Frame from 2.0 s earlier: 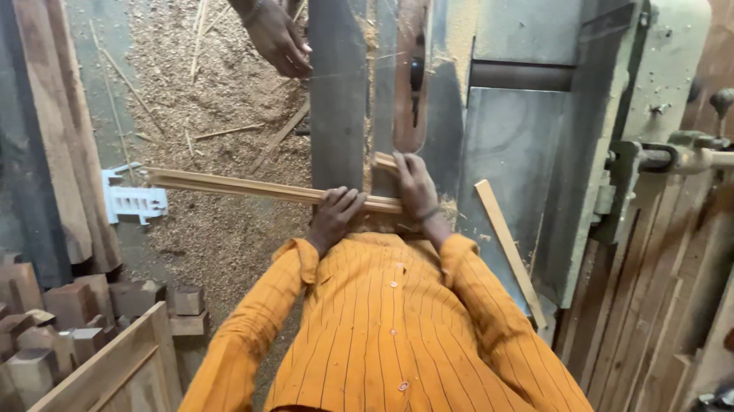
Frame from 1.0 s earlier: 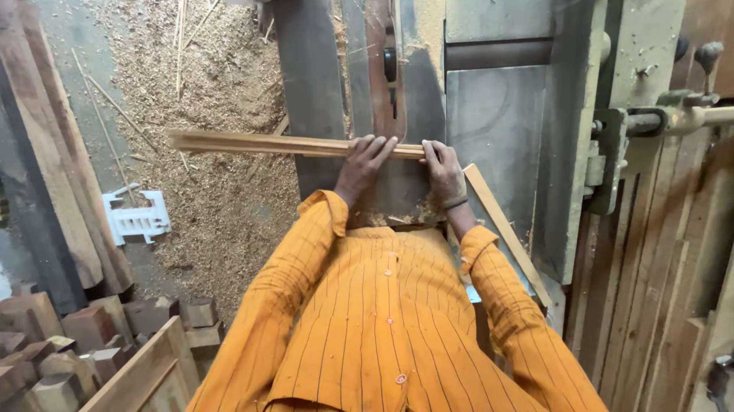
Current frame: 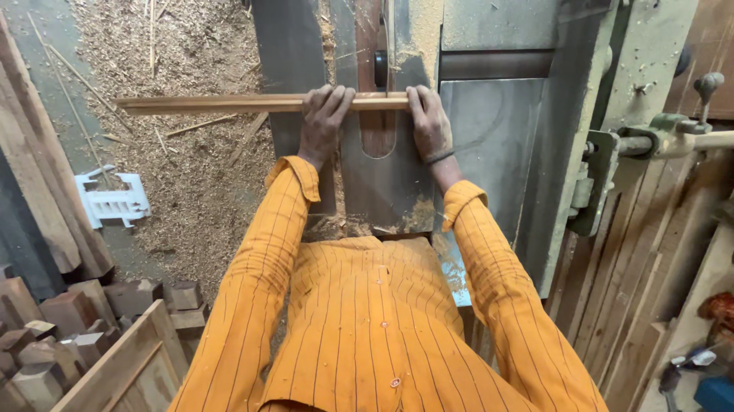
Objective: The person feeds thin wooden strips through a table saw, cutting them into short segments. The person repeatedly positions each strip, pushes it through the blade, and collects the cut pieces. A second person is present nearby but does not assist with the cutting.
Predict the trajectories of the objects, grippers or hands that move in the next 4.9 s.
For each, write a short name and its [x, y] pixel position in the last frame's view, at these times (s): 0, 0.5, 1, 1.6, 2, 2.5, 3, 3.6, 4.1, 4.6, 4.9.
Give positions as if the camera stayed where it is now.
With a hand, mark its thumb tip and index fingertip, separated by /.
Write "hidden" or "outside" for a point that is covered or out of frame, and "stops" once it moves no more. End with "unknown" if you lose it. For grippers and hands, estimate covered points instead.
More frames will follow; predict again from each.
bundle of long thin wooden strips: [273, 103] [244, 137] [262, 193] [298, 161] [303, 123] [293, 101] [267, 148] [279, 191] [320, 158] [317, 124] [316, 109]
bunch of short wooden segments: hidden [418, 137] [324, 106] hidden hidden hidden hidden hidden hidden hidden hidden
bunch of short wooden segments: hidden hidden hidden hidden hidden hidden [405, 152] [333, 108] [333, 108] hidden hidden
left hand: [338, 110]/[349, 89] [335, 146]/[339, 125] [347, 209]/[347, 185] [361, 173]/[372, 150] [348, 134]/[357, 113] [341, 106]/[349, 83] [330, 155]/[339, 136] [347, 209]/[345, 183] [374, 171]/[383, 149] [355, 131]/[356, 112] [348, 118]/[357, 97]
right hand: [416, 106]/[410, 84] [428, 142]/[427, 125] [331, 125]/[337, 91] [415, 181]/[409, 160] [421, 137]/[417, 116] [418, 101]/[414, 77] [409, 157]/[413, 139] [340, 140]/[353, 107] [415, 176]/[408, 154] [417, 133]/[409, 112] [419, 117]/[410, 95]

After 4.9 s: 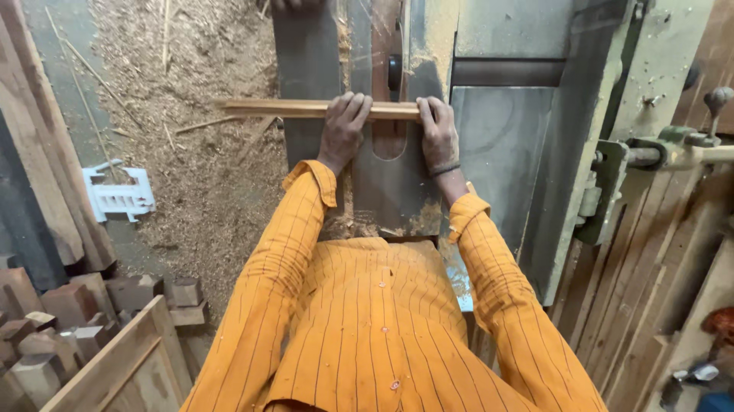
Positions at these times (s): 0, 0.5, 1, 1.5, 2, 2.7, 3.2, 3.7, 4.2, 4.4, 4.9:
bundle of long thin wooden strips: [327, 109] [308, 86] [279, 188] [286, 191] [310, 171] [336, 165] [336, 162] [342, 121] [345, 111] [345, 103] [306, 117]
bunch of short wooden segments: hidden [415, 84] [374, 172] [320, 113] hidden hidden hidden hidden hidden hidden hidden
left hand: [358, 118]/[368, 98] [359, 86]/[367, 64] [328, 195]/[333, 176] [334, 196]/[338, 178] [357, 180]/[364, 162] [372, 177]/[385, 156] [354, 175]/[364, 154] [359, 129]/[369, 109] [364, 119]/[372, 99] [363, 106]/[372, 88] [342, 115]/[351, 97]
right hand: [428, 120]/[421, 98] [431, 93]/[425, 68] [385, 179]/[383, 162] [351, 141]/[356, 108] [389, 183]/[394, 171] [415, 187]/[410, 165] [411, 177]/[413, 158] [425, 131]/[423, 110] [429, 119]/[425, 98] [429, 109]/[424, 87] [432, 126]/[432, 106]

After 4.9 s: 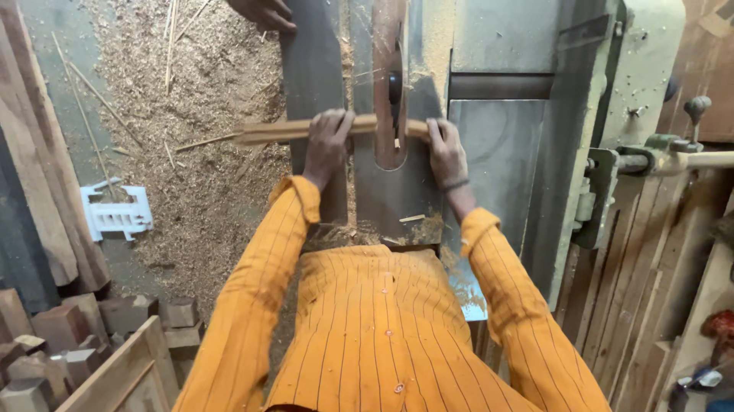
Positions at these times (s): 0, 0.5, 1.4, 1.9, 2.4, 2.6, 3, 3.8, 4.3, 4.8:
bundle of long thin wooden strips: [307, 129] [308, 212] [332, 182] [344, 174] [357, 152] [357, 134] [357, 126] [343, 102] [314, 203] [329, 196]
bunch of short wooden segments: [419, 129] [338, 157] hidden hidden hidden hidden hidden hidden hidden hidden
bunch of short wooden segments: hidden hidden hidden hidden hidden hidden hidden [421, 107] [363, 159] [332, 117]
left hand: [342, 127]/[351, 110] [346, 225]/[350, 206] [365, 194]/[375, 177] [380, 189]/[390, 170] [346, 159]/[352, 141] [346, 140]/[352, 122] [345, 132]/[353, 113] [346, 108]/[353, 89] [328, 215]/[324, 192] [334, 207]/[339, 186]
right hand: [429, 136]/[429, 117] [351, 166]/[346, 143] [417, 171]/[416, 169] [408, 195]/[402, 173] [420, 164]/[413, 141] [420, 146]/[415, 124] [422, 137]/[416, 115] [433, 117]/[428, 92] [376, 167]/[367, 148] [376, 166]/[375, 146]

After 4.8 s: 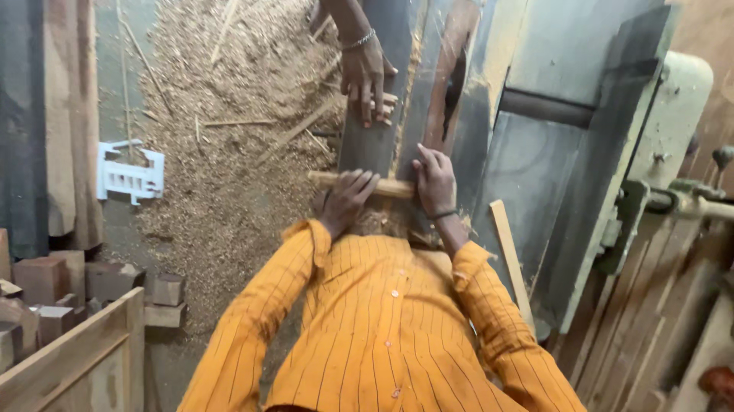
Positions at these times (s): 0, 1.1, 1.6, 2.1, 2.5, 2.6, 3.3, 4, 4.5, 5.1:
bundle of long thin wooden strips: [362, 184] [421, 123] [400, 109] [370, 201] [376, 198] [387, 192] [427, 149] [434, 124] [418, 118] [384, 200]
bunch of short wooden segments: hidden hidden [461, 127] [401, 152] [392, 117] hidden hidden hidden hidden hidden
bunch of short wooden segments: hidden hidden hidden hidden hidden hidden hidden hidden [462, 132] [382, 144]
left hand: [365, 195]/[375, 176] [393, 128]/[408, 110] [394, 117]/[405, 100] [362, 212]/[372, 192] [369, 207]/[380, 188] [380, 202]/[391, 183] [397, 151]/[411, 133] [394, 131]/[413, 109] [395, 126]/[412, 105] [372, 207]/[384, 189]
right hand: [415, 162]/[420, 142] [466, 140]/[465, 119] [472, 137]/[472, 117] [414, 163]/[411, 144] [408, 139]/[409, 118] [432, 172]/[434, 156] [461, 167]/[460, 147] [466, 138]/[466, 118] [474, 143]/[474, 122] [390, 149]/[392, 131]

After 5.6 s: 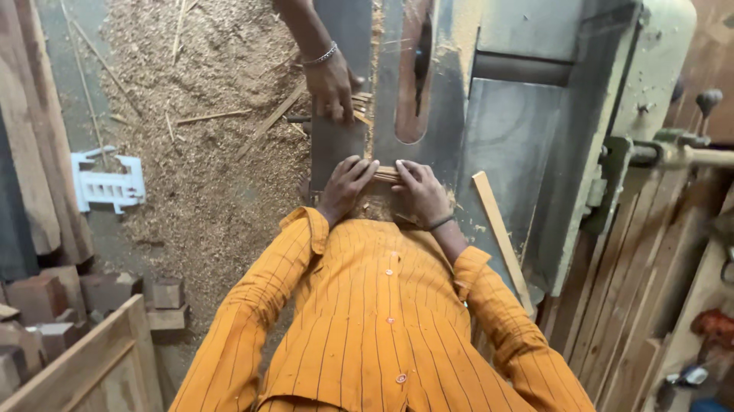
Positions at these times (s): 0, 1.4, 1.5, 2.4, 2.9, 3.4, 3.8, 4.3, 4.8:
bundle of long thin wooden strips: [385, 174] [407, 152] [408, 147] [412, 123] [415, 118] [419, 105] [420, 96] [395, 84] [377, 180]
bunch of short wooden segments: hidden hidden hidden hidden hidden hidden hidden [430, 93] [418, 168]
left hand: [365, 182]/[375, 162] [390, 160]/[399, 145] [384, 156]/[399, 141] [392, 131]/[400, 113] [390, 128]/[402, 114] [390, 121]/[404, 101] [393, 107]/[406, 92] [376, 96]/[390, 80] [380, 181]/[379, 165]
right hand: [396, 187]/[399, 162] [424, 168]/[421, 144] [426, 163]/[422, 139] [433, 135]/[432, 111] [439, 132]/[433, 108] [442, 118]/[438, 92] [441, 108]/[438, 81] [446, 100]/[440, 75] [432, 181]/[430, 159]

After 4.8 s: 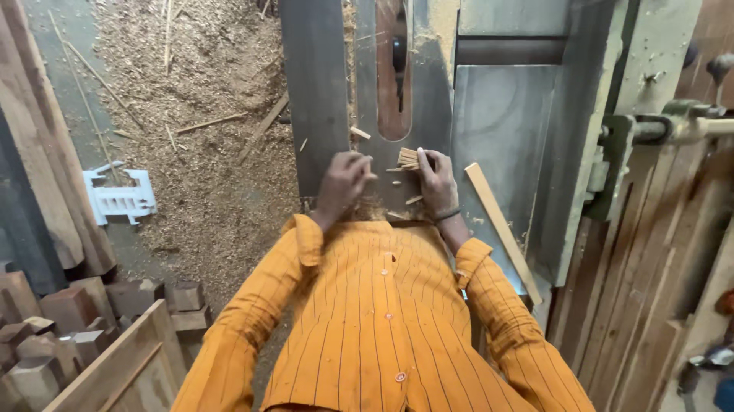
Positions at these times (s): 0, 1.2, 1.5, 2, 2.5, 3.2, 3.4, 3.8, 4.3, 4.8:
bundle of long thin wooden strips: [367, 174] [295, 147] hidden hidden hidden hidden hidden hidden hidden hidden
bunch of short wooden segments: [409, 158] [389, 158] [353, 130] [318, 82] hidden hidden hidden hidden hidden hidden
left hand: [370, 175]/[368, 159] [301, 153]/[303, 150] [290, 194]/[288, 194] [286, 225]/[285, 226] [283, 229]/[283, 230] [244, 273]/[245, 273] [229, 303]/[231, 302] [253, 285]/[252, 272] [347, 302]/[350, 293] [360, 238]/[358, 225]
right hand: [425, 170]/[421, 148] [390, 170]/[399, 151] [354, 145]/[362, 126] [333, 97]/[343, 85] [351, 180]/[352, 159] [307, 230]/[275, 209] [381, 180]/[393, 160] [324, 271]/[321, 255] [366, 285]/[358, 285] [392, 249]/[393, 245]

